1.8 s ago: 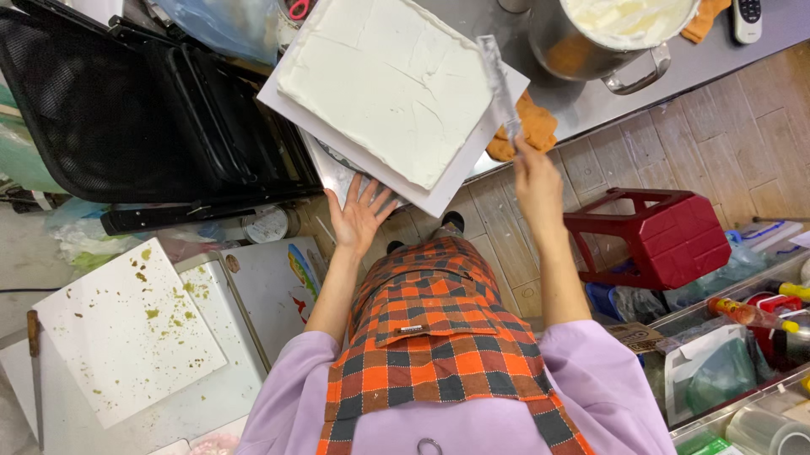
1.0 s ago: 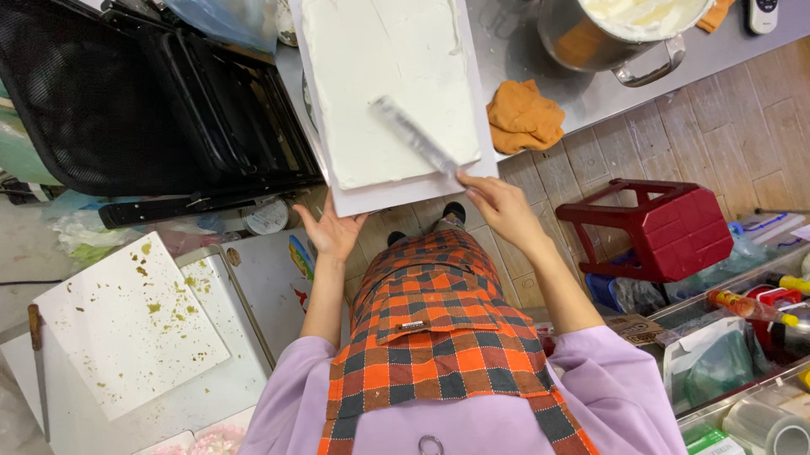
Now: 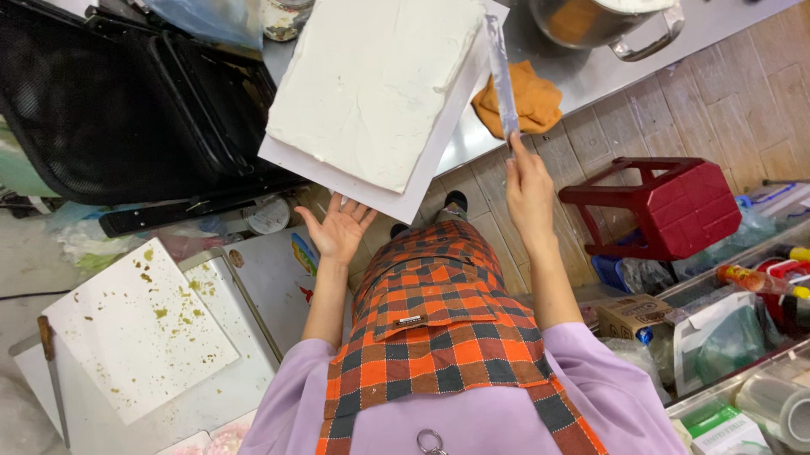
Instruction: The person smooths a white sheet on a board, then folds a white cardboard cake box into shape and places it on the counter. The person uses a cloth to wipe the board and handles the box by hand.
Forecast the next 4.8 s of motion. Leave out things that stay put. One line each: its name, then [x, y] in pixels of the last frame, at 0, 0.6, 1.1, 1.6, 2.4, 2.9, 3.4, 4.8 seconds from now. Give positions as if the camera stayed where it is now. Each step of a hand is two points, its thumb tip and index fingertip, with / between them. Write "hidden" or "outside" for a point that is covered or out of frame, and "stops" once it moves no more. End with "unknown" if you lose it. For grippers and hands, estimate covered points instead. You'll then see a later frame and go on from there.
icing spatula with pink handle: [502, 83] [590, 20] [561, 101] [431, 100] [597, 103] [441, 104] [632, 55] [627, 76]
left hand: [294, 210]/[345, 185] [294, 215]/[344, 187] [286, 212]/[331, 184] [287, 225]/[331, 191] [283, 217]/[326, 184] [290, 215]/[333, 183] [303, 204]/[349, 175] [315, 207]/[364, 184]
right hand: [510, 163]/[515, 134] [579, 62]/[595, 30] [553, 177]/[563, 155] [474, 164]/[467, 139] [576, 178]/[588, 155] [497, 157]/[486, 133] [607, 115]/[625, 88] [599, 143]/[618, 117]

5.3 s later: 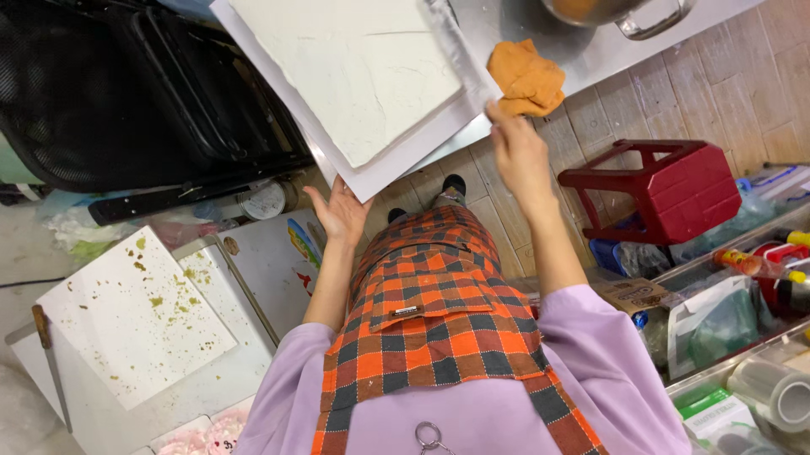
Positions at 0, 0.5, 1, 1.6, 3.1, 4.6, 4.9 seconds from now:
white frosted rectangular cake on board: [354, 66] [375, 74] [371, 71] [367, 62] [368, 25] [449, 11] [449, 11]
icing spatula with pink handle: [461, 56] [480, 24] [490, 4] [424, 3] [663, 17] outside [685, 56]
left hand: [303, 189]/[348, 167] [287, 210]/[325, 173] [293, 205]/[336, 172] [268, 205]/[301, 160] [292, 193]/[330, 162] [505, 140]/[519, 134] [510, 146]/[523, 139]
right hand: [494, 132]/[488, 109] [506, 77]/[503, 60] [514, 42]/[506, 16] [484, 66]/[465, 42] [632, 83]/[654, 55] [781, 139]/[798, 118] [668, 127]/[677, 101]

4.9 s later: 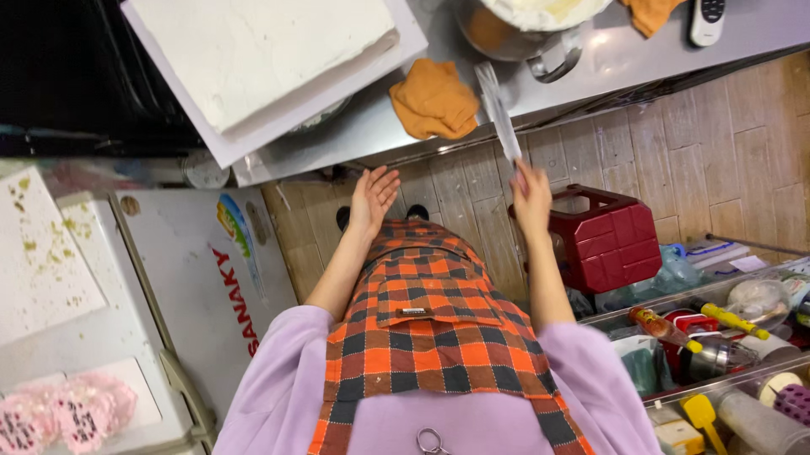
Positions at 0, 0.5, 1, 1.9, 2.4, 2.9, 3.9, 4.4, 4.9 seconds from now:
white frosted rectangular cake on board: [266, 53] [266, 53] [266, 53] [266, 53] [276, 54] [257, 102] [278, 99] [275, 107] [261, 120]
icing spatula with pink handle: [501, 119] [422, 14] [436, 34] [458, 68] stops
clear plastic scraper sheet: hidden hidden hidden hidden [491, 72] [435, 114] [430, 97] [407, 117] [369, 163]
left hand: [365, 173]/[385, 169] [286, 218]/[302, 207] [273, 222]/[289, 212] [226, 171]/[244, 164] [210, 154]/[246, 134] [227, 158]/[254, 141] [235, 169]/[257, 163] [227, 189]/[272, 168] [224, 197]/[271, 170]
right hand: [514, 182]/[520, 160] [432, 63]/[425, 43] unknown

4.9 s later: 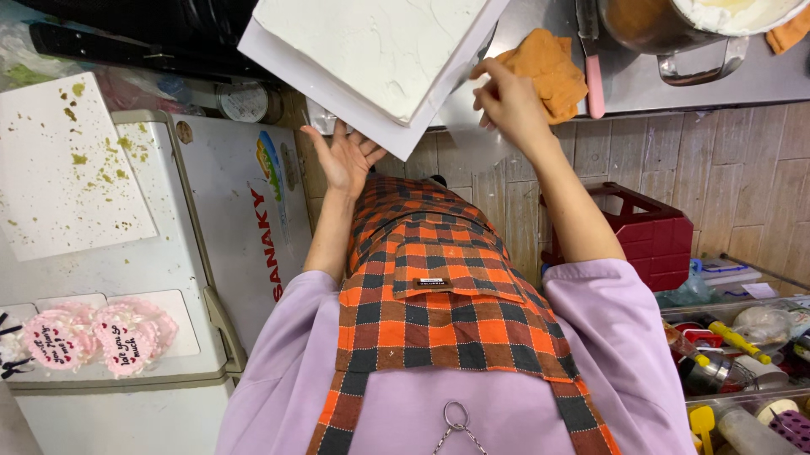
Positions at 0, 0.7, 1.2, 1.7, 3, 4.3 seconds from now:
white frosted rectangular cake on board: [375, 51] [386, 61] [401, 63] [400, 67] [369, 69] [415, 62]
clear plastic scraper sheet: [476, 124] [513, 126] [502, 110] [470, 144] [477, 113] [514, 132]
left hand: [305, 132]/[345, 110] [274, 151]/[323, 113] [284, 149]/[332, 112] [313, 142]/[354, 112] [293, 154]/[347, 131] [280, 155]/[333, 119]
right hand: [477, 90]/[471, 81] [526, 100]/[526, 86] [518, 80]/[515, 66] [473, 111]/[468, 99] [487, 86]/[484, 73] [531, 104]/[533, 91]

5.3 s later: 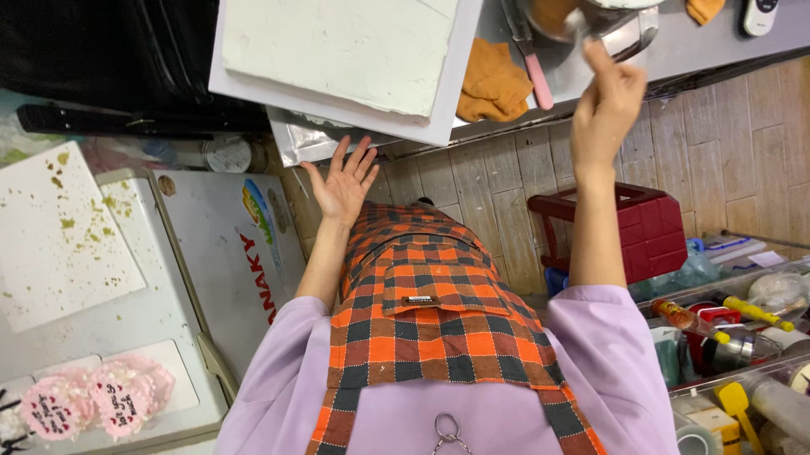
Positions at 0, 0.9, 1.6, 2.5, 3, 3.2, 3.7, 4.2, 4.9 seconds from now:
white frosted rectangular cake on board: [342, 53] [354, 46] [343, 58] [333, 71] [341, 74] [343, 77] [340, 77] [326, 74] [336, 84]
clear plastic scraper sheet: [595, 28] [684, 98] [527, 10] [437, 49] [474, 126] [480, 89] [460, 64] [441, 144] [469, 61]
left hand: [300, 163]/[349, 136] [284, 153]/[326, 126] [278, 178]/[325, 142] [289, 168]/[342, 140] [320, 161]/[373, 138] [318, 163]/[364, 140] [274, 179]/[322, 151] [327, 160]/[385, 133] [259, 203]/[300, 163]
right hand: [597, 83]/[592, 50] [714, 108]/[714, 95] [531, 21]/outside [437, 83]/[433, 64] [479, 146]/[475, 140] [481, 118]/[479, 109] [447, 99]/[452, 103] [449, 170]/[445, 156] [463, 88]/[462, 88]

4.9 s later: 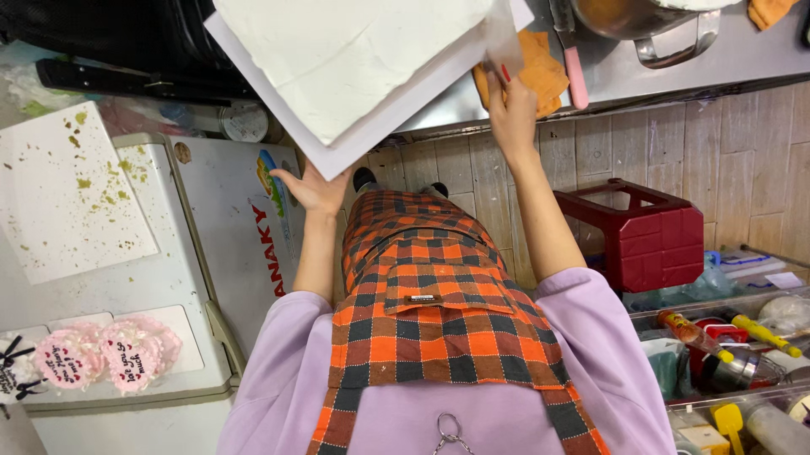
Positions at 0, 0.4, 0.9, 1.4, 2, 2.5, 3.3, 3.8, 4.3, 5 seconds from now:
white frosted rectangular cake on board: [357, 58] [351, 71] [374, 65] [387, 58] [375, 41] [386, 41] [370, 31] outside [408, 10] [434, 18]
clear plastic scraper sheet: [501, 45] [435, 92] [514, 122] [500, 77] [516, 121] [532, 48] [439, 138] [567, 139] [587, 84] [386, 3]
left hand: [269, 177]/[313, 138] [301, 164]/[349, 141] [287, 159]/[332, 133] [322, 157]/[373, 135] [314, 138]/[368, 109] [280, 159]/[328, 120] [332, 140]/[394, 115] [342, 132]/[387, 109] [325, 129]/[378, 100] [315, 123]/[373, 109]
right hand: [491, 74]/[490, 74] [436, 123]/[437, 121] [504, 154]/[503, 137] [483, 106]/[486, 113] [511, 153]/[510, 139] [510, 83]/[516, 89] [444, 169]/[445, 162] [570, 154]/[564, 143] [600, 92]/[629, 70] outside

